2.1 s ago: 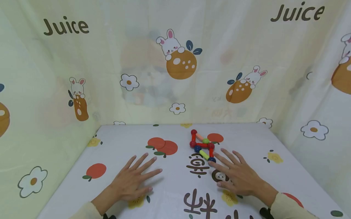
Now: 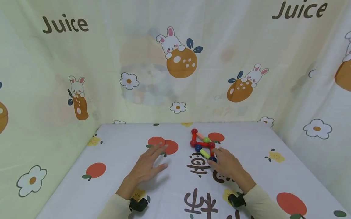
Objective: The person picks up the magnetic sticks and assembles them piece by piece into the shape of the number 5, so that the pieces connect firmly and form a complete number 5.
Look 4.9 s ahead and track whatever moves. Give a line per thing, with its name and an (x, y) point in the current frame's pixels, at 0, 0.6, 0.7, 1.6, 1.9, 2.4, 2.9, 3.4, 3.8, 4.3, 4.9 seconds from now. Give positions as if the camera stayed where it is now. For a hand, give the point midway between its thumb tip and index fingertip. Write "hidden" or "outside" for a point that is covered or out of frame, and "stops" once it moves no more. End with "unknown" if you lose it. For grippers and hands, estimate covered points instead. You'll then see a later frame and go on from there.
blue magnetic ball: (213, 160) (212, 158) (212, 158) hidden hidden hidden hidden (207, 156) (203, 160) (202, 165) (202, 166)
left hand: (174, 153) (180, 154) (181, 155) unknown
right hand: (215, 155) (212, 157) (212, 156) (212, 155) (212, 155) (215, 153) (215, 151) (208, 156) (205, 160) (204, 164) (204, 164)

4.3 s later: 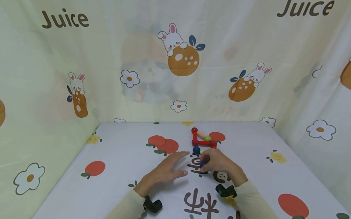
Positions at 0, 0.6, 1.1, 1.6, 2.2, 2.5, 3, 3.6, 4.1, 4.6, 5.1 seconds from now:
blue magnetic ball: (196, 150) (196, 150) (196, 150) (196, 150) (196, 150) (196, 150) (197, 150) (194, 155) (189, 165) stops
yellow-green magnetic stick: (203, 153) (203, 153) (203, 153) (203, 153) (203, 152) (202, 153) (201, 153) hidden hidden (202, 156) (199, 161)
right hand: (205, 164) (205, 164) (205, 158) (207, 152) (209, 150) (209, 153) (209, 155) (210, 157) (209, 157) (207, 158) (204, 161)

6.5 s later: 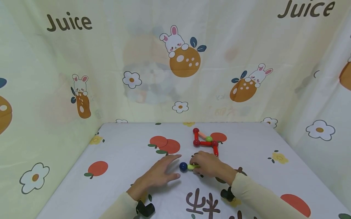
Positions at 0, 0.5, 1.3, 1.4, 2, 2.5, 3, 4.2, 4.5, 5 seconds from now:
blue magnetic ball: (183, 167) (180, 165) (178, 161) (178, 161) (176, 159) stops
yellow-green magnetic stick: (192, 167) (189, 165) (188, 162) (188, 161) (186, 160) stops
red magnetic stick: (216, 151) (216, 151) (216, 151) (216, 151) (216, 151) hidden hidden hidden (221, 158) (226, 162)
red magnetic ball: (215, 144) (215, 144) (215, 144) (215, 144) (215, 144) (215, 144) (215, 144) (216, 147) (218, 150) (220, 155)
cluster of red, pink and green magnetic sticks and balls: (202, 139) (202, 139) (202, 139) (202, 139) (202, 139) (202, 139) (202, 139) (202, 140) (204, 142) (207, 146)
left hand: (186, 163) (185, 160) (183, 160) (183, 159) (183, 157) stops
right hand: (197, 167) (193, 165) (195, 161) (196, 160) (196, 157) (203, 151) (216, 143) (219, 150) (221, 152) (223, 157)

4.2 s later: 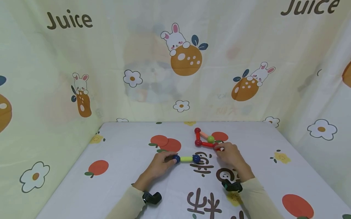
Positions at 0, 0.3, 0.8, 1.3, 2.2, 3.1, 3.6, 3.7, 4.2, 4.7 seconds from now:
red magnetic stick: hidden (223, 158) (227, 162) (232, 164) (222, 160) (199, 158) (192, 162) (190, 164) (183, 168) (180, 168)
red magnetic ball: (218, 147) (220, 149) (222, 154) (225, 159) hidden (226, 157) stops
cluster of red, pink and green magnetic sticks and balls: (203, 139) (205, 142) (208, 146) (210, 149) stops
right hand: (220, 149) (222, 152) (224, 156) (228, 160) (221, 154) (201, 153) (194, 158) (192, 160) (186, 164) (183, 165)

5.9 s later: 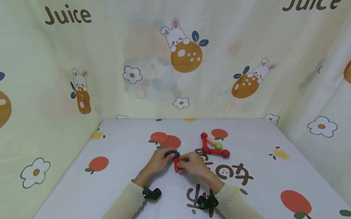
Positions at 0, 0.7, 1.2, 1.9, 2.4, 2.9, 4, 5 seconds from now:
red magnetic ball: (225, 153) (225, 153) (225, 153) (225, 153) (225, 153) (226, 154) (226, 153) (216, 147)
right hand: (183, 159) (190, 152) (203, 141) (215, 135) (225, 136) (227, 148) (227, 151) (217, 146)

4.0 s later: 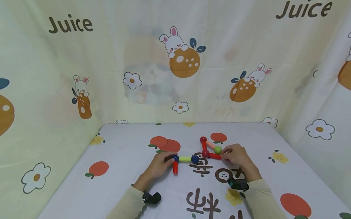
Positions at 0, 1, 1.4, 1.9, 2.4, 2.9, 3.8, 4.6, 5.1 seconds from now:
red magnetic ball: (225, 156) (215, 150) (201, 155) (188, 166) (181, 173) (176, 177) stops
right hand: (226, 154) (216, 149) (203, 154) (190, 164) (186, 171) (182, 175) (182, 175) (184, 174) (184, 173)

